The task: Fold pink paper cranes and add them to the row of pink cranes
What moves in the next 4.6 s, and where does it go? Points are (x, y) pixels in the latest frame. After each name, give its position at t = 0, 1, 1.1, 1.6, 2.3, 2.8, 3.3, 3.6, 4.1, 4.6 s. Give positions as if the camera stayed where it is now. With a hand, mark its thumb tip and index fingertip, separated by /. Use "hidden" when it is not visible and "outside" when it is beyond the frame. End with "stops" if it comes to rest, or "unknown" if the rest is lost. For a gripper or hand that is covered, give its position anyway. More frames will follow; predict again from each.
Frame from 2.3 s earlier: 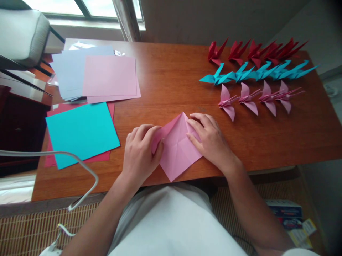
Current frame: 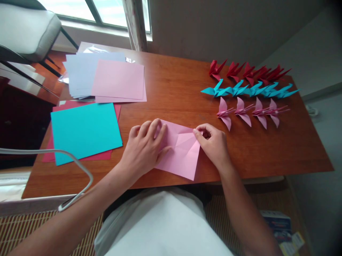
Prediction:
left hand: (170, 146)/(168, 127) (170, 138)/(169, 121) (169, 138)/(169, 121) (169, 138)/(169, 120) (169, 138)/(170, 119) (168, 137)/(169, 119) (171, 153)/(179, 141) (170, 152)/(177, 141) stops
right hand: (194, 131)/(195, 134) (194, 144)/(198, 146) (193, 144)/(195, 145) (190, 151)/(180, 142) (186, 154)/(177, 149) (186, 153)/(175, 149) (186, 153)/(175, 149) (185, 160)/(177, 147) (171, 122)/(175, 122) (178, 132)/(184, 130)

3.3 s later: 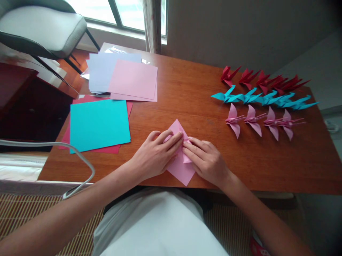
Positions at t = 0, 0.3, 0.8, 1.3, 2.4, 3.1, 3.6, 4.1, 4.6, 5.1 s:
left hand: (176, 154)/(185, 143) (175, 153)/(183, 143) (176, 153)/(183, 141) (176, 153)/(183, 141) (175, 153)/(183, 141) (176, 153)/(184, 140) (175, 154)/(185, 141) (175, 153)/(184, 141) (176, 152)/(178, 141) (173, 150)/(177, 142)
right hand: (191, 155)/(180, 151) (190, 163)/(183, 149) (179, 123)/(183, 124) (185, 134)/(191, 133) (176, 111)/(181, 114) (185, 132)/(191, 130) (186, 134)/(190, 131) (175, 115)/(182, 116) (185, 141)/(187, 125) (182, 148)/(178, 140)

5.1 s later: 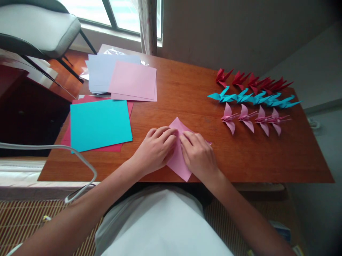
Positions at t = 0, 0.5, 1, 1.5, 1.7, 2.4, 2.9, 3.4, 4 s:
creased pink origami paper square: (180, 148) (177, 149) (174, 147) (174, 147) (173, 146) (180, 150) stops
left hand: (174, 147)/(177, 140) (170, 135)/(165, 128) (171, 138)/(167, 134) (166, 135)/(165, 126) (161, 138)/(164, 125) (173, 152)/(182, 131) (184, 160)/(182, 137) (184, 161)/(182, 138) (181, 160)/(181, 139)
right hand: (183, 145)/(178, 138) (182, 143)/(179, 131) (180, 139)/(178, 128) (178, 137)/(178, 125) (179, 136)/(179, 125) (181, 135)/(181, 123) (184, 133)/(181, 121) stops

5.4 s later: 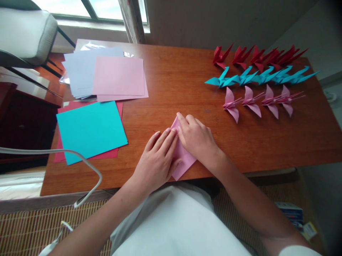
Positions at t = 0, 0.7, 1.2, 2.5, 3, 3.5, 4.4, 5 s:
right hand: (180, 128)/(178, 114) (173, 125)/(179, 115) (176, 115)/(180, 114) (167, 128)/(156, 109) (177, 115)/(170, 101) (177, 118)/(169, 101) (174, 120)/(167, 106) (175, 120)/(169, 100)

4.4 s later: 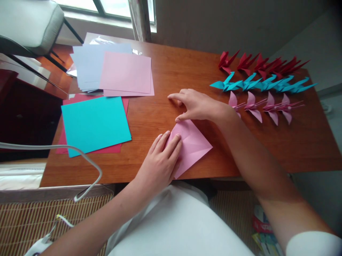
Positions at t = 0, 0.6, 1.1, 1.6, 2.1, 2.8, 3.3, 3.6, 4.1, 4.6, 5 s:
creased pink origami paper square: (185, 144) (185, 144) (183, 144) (182, 152) (184, 147) (182, 145) (179, 145) (178, 144) (179, 146) stops
left hand: (179, 159)/(183, 142) (178, 159)/(182, 141) (170, 148)/(175, 133) (167, 130)/(164, 113) (172, 140)/(173, 131) (170, 136)/(172, 121) (169, 134)/(169, 117) stops
right hand: (178, 119)/(171, 105) (179, 119)/(174, 99) (187, 107)/(184, 100) (196, 134)/(196, 126) (199, 132)/(199, 132) (199, 139)/(195, 131) (195, 143)/(188, 137) (194, 142)/(186, 135) (193, 148)/(183, 143) (189, 150)/(179, 147) (189, 151)/(178, 146)

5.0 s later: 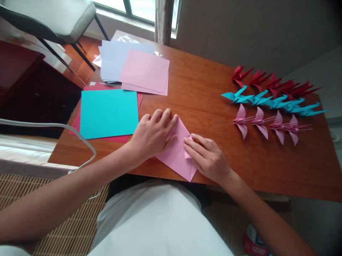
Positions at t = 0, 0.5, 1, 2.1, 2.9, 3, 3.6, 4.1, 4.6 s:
left hand: (175, 134)/(178, 117) (175, 134)/(178, 116) (179, 149)/(182, 134) (176, 145)/(184, 135) (175, 146)/(179, 136) (175, 146)/(180, 136) (179, 153)/(184, 141) (180, 155)/(183, 138) (181, 155)/(184, 137)
right hand: (191, 154)/(182, 147) (191, 154)/(183, 148) (191, 154)/(183, 147) (191, 154)/(184, 147) (191, 155)/(182, 147) (191, 154)/(182, 147) (191, 154)/(183, 147) (194, 149)/(188, 138) (179, 116)/(181, 117)

